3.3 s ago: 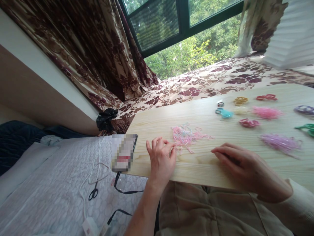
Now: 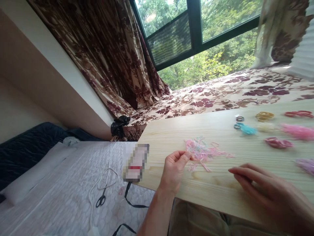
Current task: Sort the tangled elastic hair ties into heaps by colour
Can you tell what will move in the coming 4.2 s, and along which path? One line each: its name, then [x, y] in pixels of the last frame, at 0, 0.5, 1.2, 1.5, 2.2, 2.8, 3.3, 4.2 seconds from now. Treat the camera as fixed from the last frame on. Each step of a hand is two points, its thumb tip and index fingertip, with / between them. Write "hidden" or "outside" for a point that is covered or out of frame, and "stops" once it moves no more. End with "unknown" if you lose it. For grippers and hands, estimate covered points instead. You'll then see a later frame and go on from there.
pale yellow elastic hair tie: [192, 157] [206, 162] [284, 146] [282, 117] hidden hidden hidden hidden
pale yellow elastic hair tie: [191, 157] [203, 161] [216, 150] [233, 138] [232, 137] [240, 133] [267, 118] hidden
left hand: [192, 151]/[192, 155] [203, 158]/[205, 163] [213, 147]/[216, 151] [227, 137]/[232, 139] [225, 138]/[231, 140] [236, 133]/[236, 138] [224, 136]/[227, 135] [204, 146]/[208, 147]
right hand: [234, 175]/[227, 173] [209, 164]/[206, 165] [291, 147]/[280, 148] [284, 113]/[286, 119] unknown

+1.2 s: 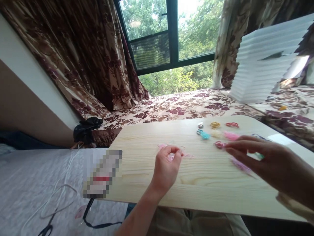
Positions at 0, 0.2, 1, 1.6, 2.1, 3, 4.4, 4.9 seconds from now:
pale yellow elastic hair tie: [223, 147] [224, 127] hidden hidden hidden hidden hidden hidden
pale yellow elastic hair tie: [182, 153] [195, 142] [195, 141] [199, 138] [216, 127] hidden hidden hidden
left hand: [180, 150]/[182, 154] [191, 142]/[194, 144] [190, 142]/[194, 144] [197, 138]/[197, 142] [189, 141]/[191, 140] [174, 150]/[177, 151] [164, 165]/[171, 164] [163, 170]/[168, 170]
right hand: [225, 148]/[221, 149] [225, 124]/[226, 128] unknown

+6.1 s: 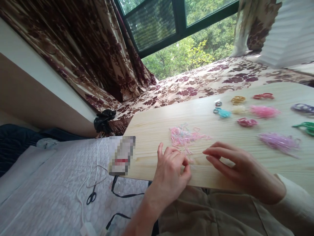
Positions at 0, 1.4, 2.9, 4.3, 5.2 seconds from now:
pale yellow elastic hair tie: hidden hidden [188, 159] [202, 154] [281, 136]
left hand: [184, 164]/[188, 169] [179, 155]/[183, 157] [185, 160]/[188, 163] [199, 155]/[200, 160] [183, 150]/[188, 150]
right hand: [209, 156]/[203, 155] [258, 158]/[249, 155] [224, 160]/[219, 159] [213, 156]/[206, 153] [280, 131]/[275, 137]

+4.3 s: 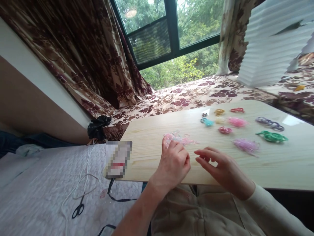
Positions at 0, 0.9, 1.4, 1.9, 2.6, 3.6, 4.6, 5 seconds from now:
pale yellow elastic hair tie: [190, 155] [242, 140] [222, 115] hidden hidden hidden hidden hidden
thin pink elastic hair tie: hidden hidden hidden hidden [174, 158] [172, 164] [171, 160] [183, 160]
left hand: [187, 156]/[188, 160] [175, 152]/[179, 153] [169, 153]/[173, 152] [169, 153]/[173, 152] [171, 158]/[174, 158] [169, 162]/[169, 166] [168, 162]/[170, 166] [180, 162]/[184, 165]
right hand: [198, 156]/[193, 154] [240, 136]/[240, 141] [218, 107]/[225, 114] [226, 123]/[229, 124] [192, 156]/[190, 160] [192, 156]/[190, 159] [191, 157]/[189, 160] [190, 163]/[184, 160]

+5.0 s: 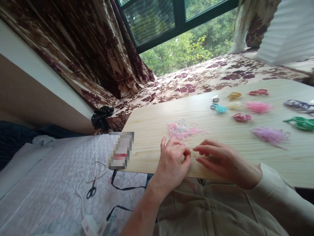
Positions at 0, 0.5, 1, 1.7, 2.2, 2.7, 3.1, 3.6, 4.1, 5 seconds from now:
thin pink elastic hair tie: [191, 152] [194, 151] [196, 152] [276, 119] [267, 103] hidden hidden hidden hidden hidden
left hand: [187, 154]/[192, 158] [188, 153]/[193, 154] [191, 152]/[194, 156] [177, 145]/[180, 145] [170, 144]/[174, 144] [174, 147]/[178, 149] [175, 151]/[182, 147] [172, 150]/[177, 147] [175, 149]/[177, 150] [178, 145]/[183, 149]
right hand: [199, 156]/[192, 152] [200, 153]/[194, 152] [200, 149]/[199, 157] [279, 115]/[276, 123] [268, 98]/[274, 105] [248, 125]/[244, 127] [197, 150]/[189, 150] [196, 149]/[195, 153] [197, 148]/[194, 151] [196, 149]/[195, 154]

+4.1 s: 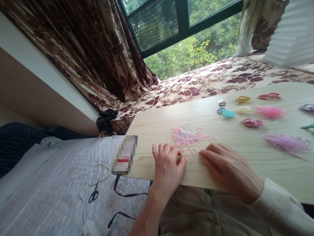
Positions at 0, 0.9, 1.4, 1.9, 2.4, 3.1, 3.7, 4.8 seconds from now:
thin light purple elastic hair tie: [185, 155] [189, 153] [191, 154] [195, 157] [197, 158] [200, 160] [199, 156] [209, 159]
left hand: [180, 155]/[183, 157] [183, 152]/[189, 156] [185, 155]/[191, 154] [188, 157]/[193, 154] [193, 158]/[196, 163] [198, 162]/[199, 166] [188, 160]/[191, 171] [183, 157]/[189, 166]
right hand: [204, 156]/[201, 159] [203, 157]/[201, 162] [203, 157]/[198, 157] [202, 159]/[197, 159] [202, 158]/[200, 160] [203, 156]/[201, 164] [203, 156]/[199, 162] [212, 157]/[211, 163]

